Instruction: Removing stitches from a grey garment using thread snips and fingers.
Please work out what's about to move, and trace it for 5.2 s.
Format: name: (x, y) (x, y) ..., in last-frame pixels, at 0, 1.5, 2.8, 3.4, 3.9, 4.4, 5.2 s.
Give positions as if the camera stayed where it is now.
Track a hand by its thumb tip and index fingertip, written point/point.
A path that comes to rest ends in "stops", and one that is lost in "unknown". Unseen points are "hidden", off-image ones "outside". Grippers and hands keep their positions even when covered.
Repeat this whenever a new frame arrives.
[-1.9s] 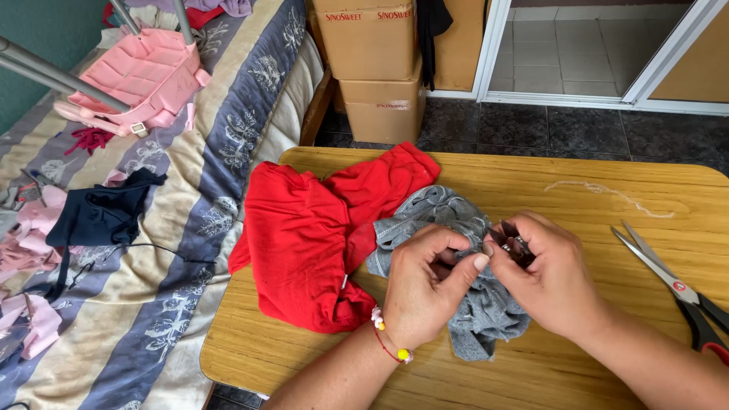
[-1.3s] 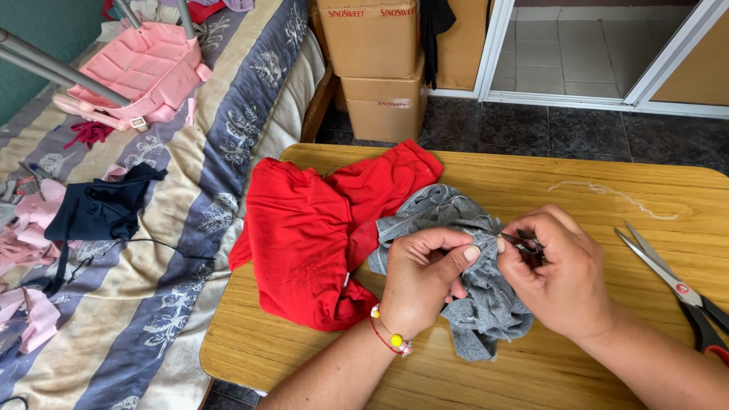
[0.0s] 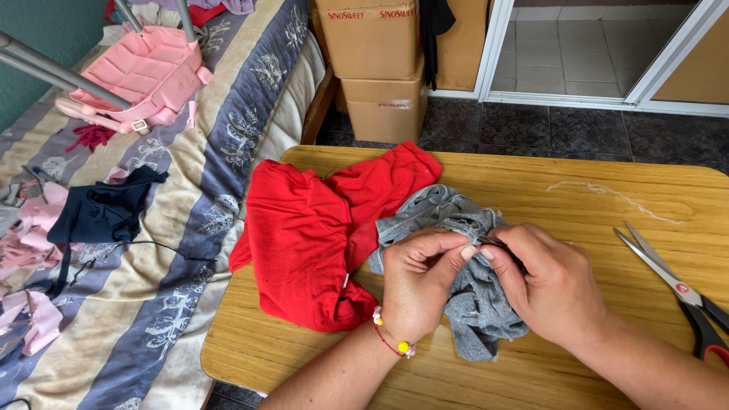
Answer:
small black thread snips: (501, 247) (526, 244) (501, 247) (501, 247) (501, 247) (502, 246) (530, 237)
left hand: (473, 249)/(470, 241) (477, 247)/(476, 253) (468, 244)/(466, 239) (469, 244)/(467, 241) (473, 248)/(471, 242) (473, 249)/(477, 248) (482, 253)/(485, 251)
right hand: (488, 250)/(491, 241) (501, 237)/(507, 240) (491, 250)/(496, 242) (490, 251)/(496, 244) (487, 252)/(492, 243) (488, 252)/(495, 243) (510, 237)/(507, 230)

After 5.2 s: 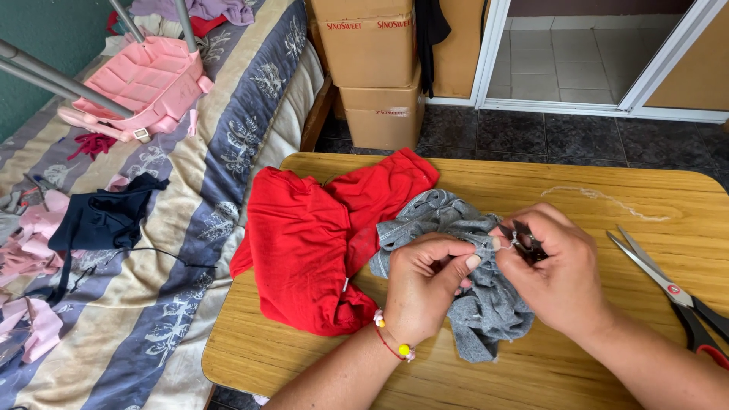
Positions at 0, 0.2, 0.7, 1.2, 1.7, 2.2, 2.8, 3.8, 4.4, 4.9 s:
small black thread snips: (523, 241) (508, 258) (516, 243) (496, 250) (497, 251) (491, 249) (518, 236) (509, 256) (513, 242) (495, 253)
left hand: (477, 257)/(480, 255) (473, 251)/(475, 256) (473, 257)/(469, 252) (466, 249)/(462, 244) (468, 252)/(464, 246) (468, 253)/(469, 254) (466, 252)/(468, 257) (470, 253)/(467, 252) (475, 255)/(475, 255) (466, 248)/(459, 241)
right hand: (503, 241)/(500, 235) (489, 253)/(487, 247) (490, 244)/(488, 241) (486, 252)/(486, 244) (484, 253)/(485, 247) (484, 257)/(489, 252) (489, 249)/(487, 224) (490, 252)/(490, 247) (482, 247)/(489, 245) (483, 254)/(486, 248)

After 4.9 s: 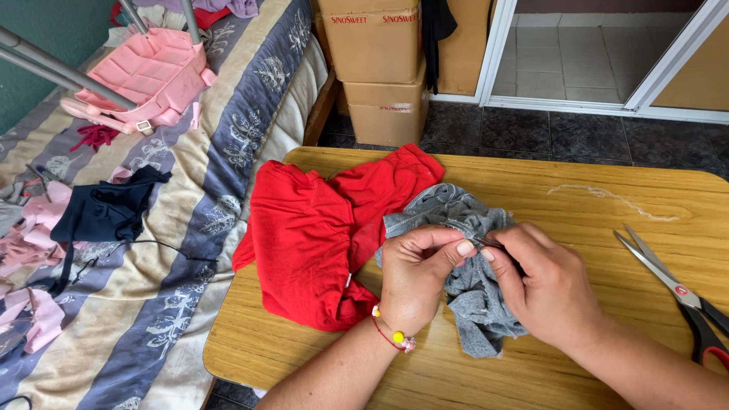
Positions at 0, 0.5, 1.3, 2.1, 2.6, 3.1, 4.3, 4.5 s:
grey garment: (472, 268) (472, 267) (472, 270) (481, 273) (482, 272) (489, 242) (473, 265) (469, 268)
small black thread snips: (501, 251) (501, 250) (500, 250) (517, 253) (520, 252) (547, 247) (522, 256) (524, 252)
left hand: (472, 246)/(465, 238) (471, 246)/(465, 239) (475, 248)/(471, 244) (481, 252)/(483, 255) (478, 256)/(480, 252) (485, 254)/(479, 258) (474, 250)/(466, 240) (476, 253)/(470, 245)
right hand: (490, 251)/(492, 246) (490, 251)/(493, 247) (489, 253)/(491, 248) (495, 249)/(488, 238) (494, 246)/(486, 236) (518, 239)/(514, 236) (504, 245)/(496, 242) (503, 243)/(497, 240)

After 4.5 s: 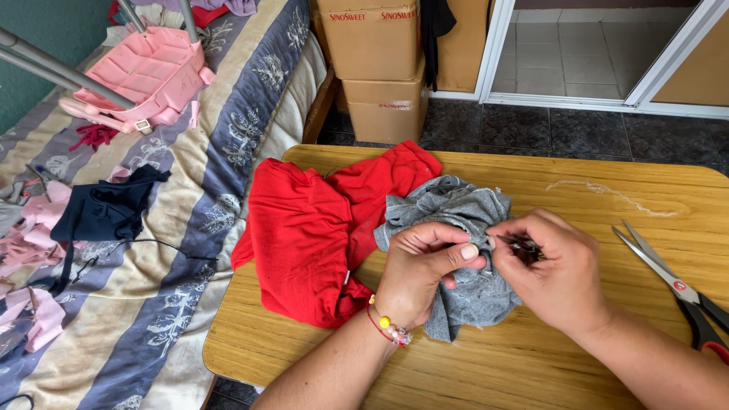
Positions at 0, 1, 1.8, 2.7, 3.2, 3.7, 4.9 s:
small black thread snips: (522, 247) (495, 242) (494, 241) (496, 243) (523, 228) (519, 237) (510, 238)
left hand: (474, 249)/(468, 240) (463, 240)/(456, 226) (466, 244)/(457, 232) (476, 243)/(469, 238) (474, 243)/(467, 237) (474, 242)/(471, 242) (470, 244)/(463, 236)
right hand: (501, 239)/(495, 235) (484, 248)/(488, 237) (482, 249)/(484, 238) (485, 247)/(485, 241) (493, 235)/(495, 220) (494, 238)/(494, 238) (490, 242)/(496, 226)

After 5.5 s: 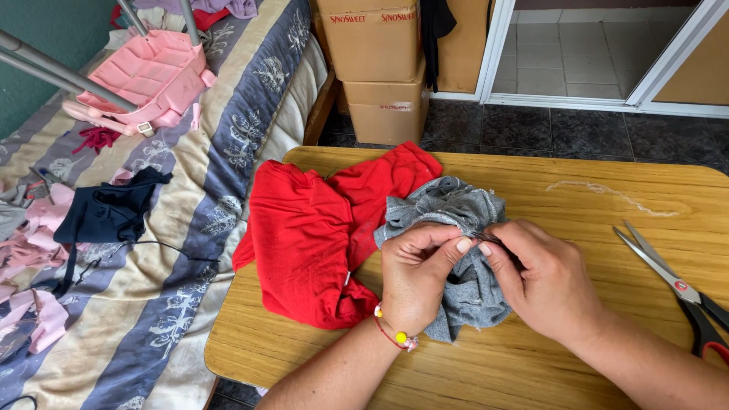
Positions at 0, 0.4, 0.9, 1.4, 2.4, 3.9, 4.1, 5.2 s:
small black thread snips: (497, 243) (496, 242) (490, 242) (491, 242) (517, 239) (517, 232) (493, 243) (495, 243)
left hand: (470, 242)/(464, 235) (471, 244)/(467, 237) (477, 246)/(472, 245) (478, 247)/(479, 251) (482, 249)/(476, 238) (463, 240)/(460, 234) (461, 237)/(460, 231) (469, 239)/(468, 233)
right hand: (487, 246)/(489, 243) (487, 247)/(487, 240) (488, 250)/(487, 244) (487, 250)/(496, 253) (487, 241)/(501, 248) (499, 236)/(503, 211) (489, 249)/(493, 241) (484, 247)/(489, 240)

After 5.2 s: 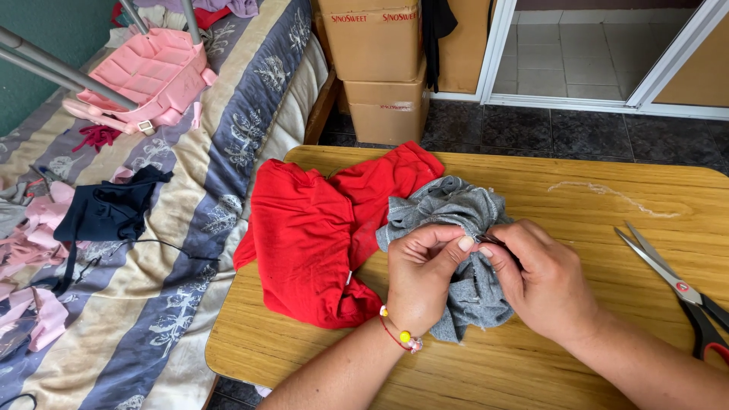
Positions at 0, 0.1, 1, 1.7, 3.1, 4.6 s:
small black thread snips: (497, 244) (496, 243) (495, 242) (494, 241) (517, 232) (524, 243)
left hand: (471, 240)/(470, 234) (471, 241)/(469, 235) (473, 244)/(469, 237) (468, 241)/(464, 232) (474, 246)/(474, 249) (483, 251)/(477, 240)

